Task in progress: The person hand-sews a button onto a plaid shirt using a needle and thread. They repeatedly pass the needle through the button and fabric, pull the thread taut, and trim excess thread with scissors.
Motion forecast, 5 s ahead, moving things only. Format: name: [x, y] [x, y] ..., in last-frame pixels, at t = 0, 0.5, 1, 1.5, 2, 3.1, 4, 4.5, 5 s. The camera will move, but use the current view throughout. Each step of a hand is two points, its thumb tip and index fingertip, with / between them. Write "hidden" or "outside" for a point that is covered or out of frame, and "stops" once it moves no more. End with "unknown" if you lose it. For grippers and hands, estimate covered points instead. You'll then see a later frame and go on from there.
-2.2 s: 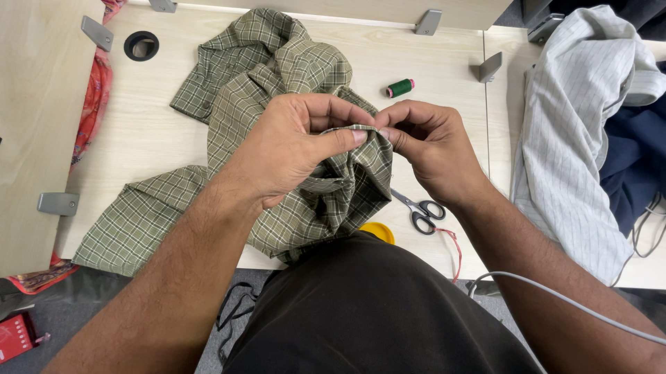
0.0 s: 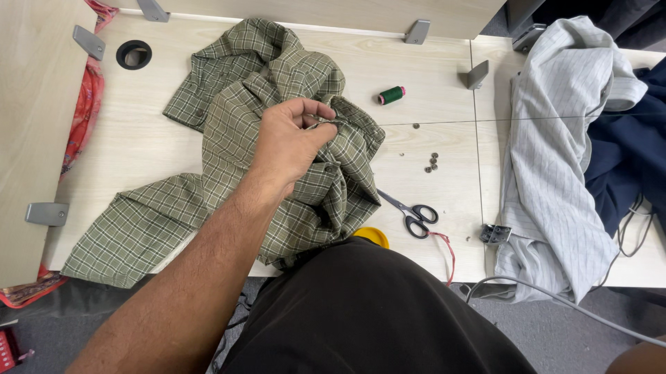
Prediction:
left hand: [333, 132]/[333, 119] [348, 133]/[354, 120] [351, 134]/[356, 122] [350, 137]/[354, 119] [356, 138]/[360, 125] [355, 141]/[363, 126] [344, 138]/[350, 127] [355, 141]/[362, 137] [370, 136]/[372, 135]

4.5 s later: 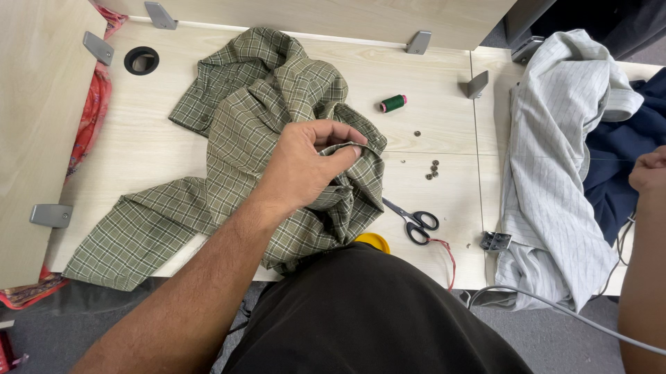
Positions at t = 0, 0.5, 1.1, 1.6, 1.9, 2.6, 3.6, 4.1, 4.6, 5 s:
sewing needle with green thread: hidden hidden [385, 140] [377, 139] [376, 140] [378, 138] hidden hidden hidden [363, 140]
left hand: [357, 149]/[365, 145] [372, 145]/[375, 143] [368, 142]/[370, 139] [367, 143]/[372, 138] [366, 143]/[373, 140] [363, 140]/[368, 132] [337, 129]/[337, 125] [341, 134]/[340, 130] [345, 135]/[349, 129] [350, 141]/[354, 131]
right hand: outside outside/[664, 105] [395, 143]/[391, 137] [380, 152]/[374, 149] [379, 153]/[373, 149] [388, 144]/[390, 129] unknown

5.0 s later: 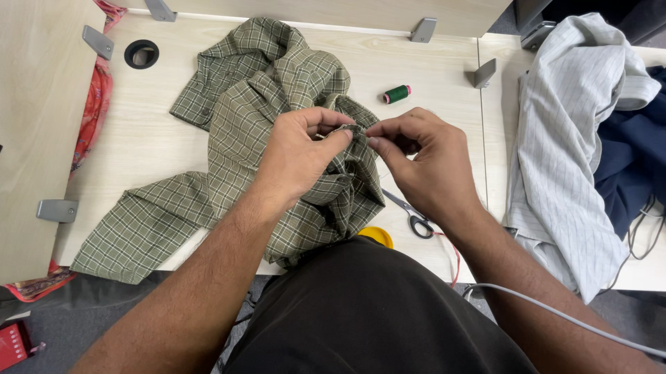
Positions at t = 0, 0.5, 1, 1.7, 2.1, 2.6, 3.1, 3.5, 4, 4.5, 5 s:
green plaid shirt: [265, 157] [264, 158] [266, 160] [264, 159] [263, 161] [261, 161] [265, 163] [265, 168] [251, 169] [250, 168] [248, 174]
sewing needle with green thread: [362, 135] [359, 137] [362, 139] [362, 142] [363, 132] [365, 133] [385, 103] [425, 86] [513, 133] [580, 182] [472, 109]
left hand: [349, 136]/[353, 126] [351, 139]/[354, 127] [354, 146]/[357, 132] [352, 145]/[357, 134] [352, 147]/[358, 135] [357, 153]/[362, 142] [358, 158]/[360, 149] [346, 149]/[351, 136] [337, 152]/[344, 143] stops
right hand: [373, 143]/[372, 135] [368, 145]/[367, 137] [366, 143]/[377, 132] [368, 145]/[379, 137] [373, 127]/[364, 131] [366, 130]/[362, 139] [394, 104]/[386, 108] [431, 84]/[430, 90] [515, 130]/[520, 136] [584, 180]/[585, 183] [478, 120]/[478, 116]

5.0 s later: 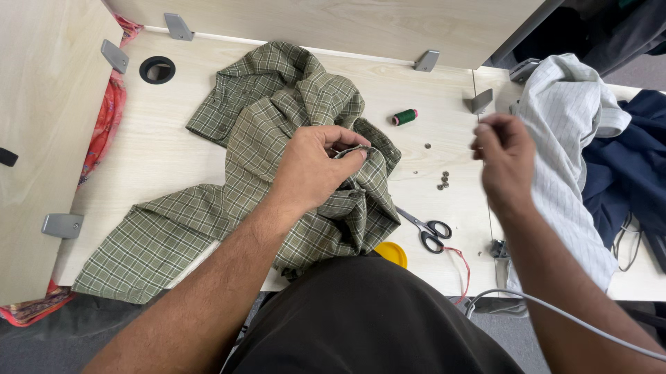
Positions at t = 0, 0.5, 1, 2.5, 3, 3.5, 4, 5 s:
sewing needle with green thread: [479, 125] [386, 150] [387, 152] [381, 152] [382, 153] [381, 154] [381, 156] [369, 155]
right hand: [484, 134]/[484, 131] [378, 154]/[371, 151] [379, 160]/[371, 156] [382, 161]/[377, 159] [386, 160]/[381, 156] [381, 160]/[377, 156] [383, 162]/[380, 157] [372, 165]/[374, 156]

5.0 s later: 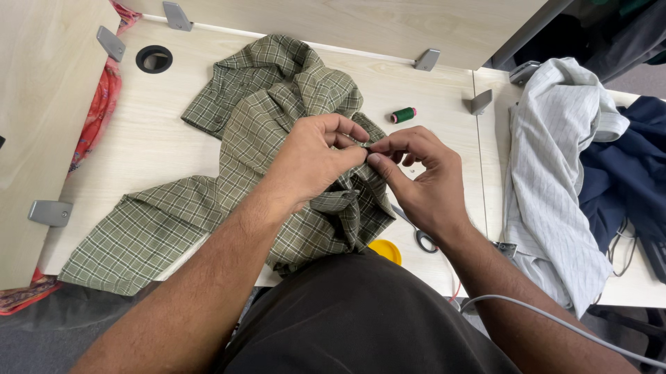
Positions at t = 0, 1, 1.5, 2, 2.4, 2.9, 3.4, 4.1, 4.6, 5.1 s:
sewing needle with green thread: [369, 152] [615, 76] [503, 112] [418, 139] [365, 156] [370, 161] [367, 160] [366, 156] [376, 155] [426, 107]
left hand: [365, 155]/[366, 141] [344, 154]/[343, 142] [329, 156]/[331, 143] [336, 153]/[339, 146] [351, 155]/[357, 146] [354, 156]/[358, 145] [359, 154]/[363, 143] [364, 157]/[368, 148] [368, 167]/[377, 156] [368, 161]/[374, 152]
right hand: [372, 162]/[375, 153] [658, 63]/[653, 67] unknown

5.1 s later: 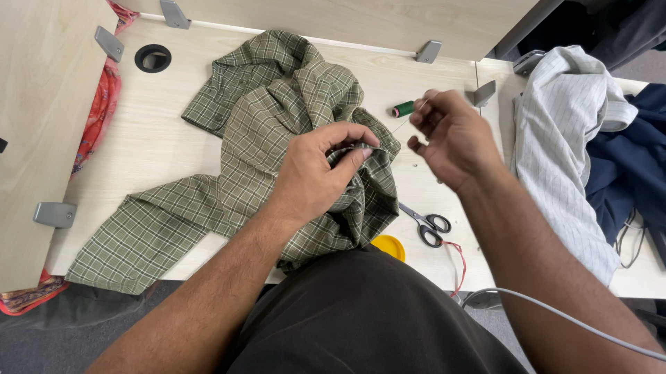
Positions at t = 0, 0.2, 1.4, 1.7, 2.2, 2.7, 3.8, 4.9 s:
sewing needle with green thread: [427, 98] [479, 73] [665, 117] outside outside [482, 95] [379, 145] [381, 146]
left hand: [368, 153]/[374, 144] [366, 147]/[371, 139] [356, 139]/[362, 130] [356, 139]/[360, 130] [361, 144]/[365, 136] [363, 148]/[369, 138] stops
right hand: [431, 95]/[428, 104] [489, 73]/[481, 73] outside outside outside [491, 98]/[491, 97] [380, 154]/[374, 149] [382, 156]/[377, 151]

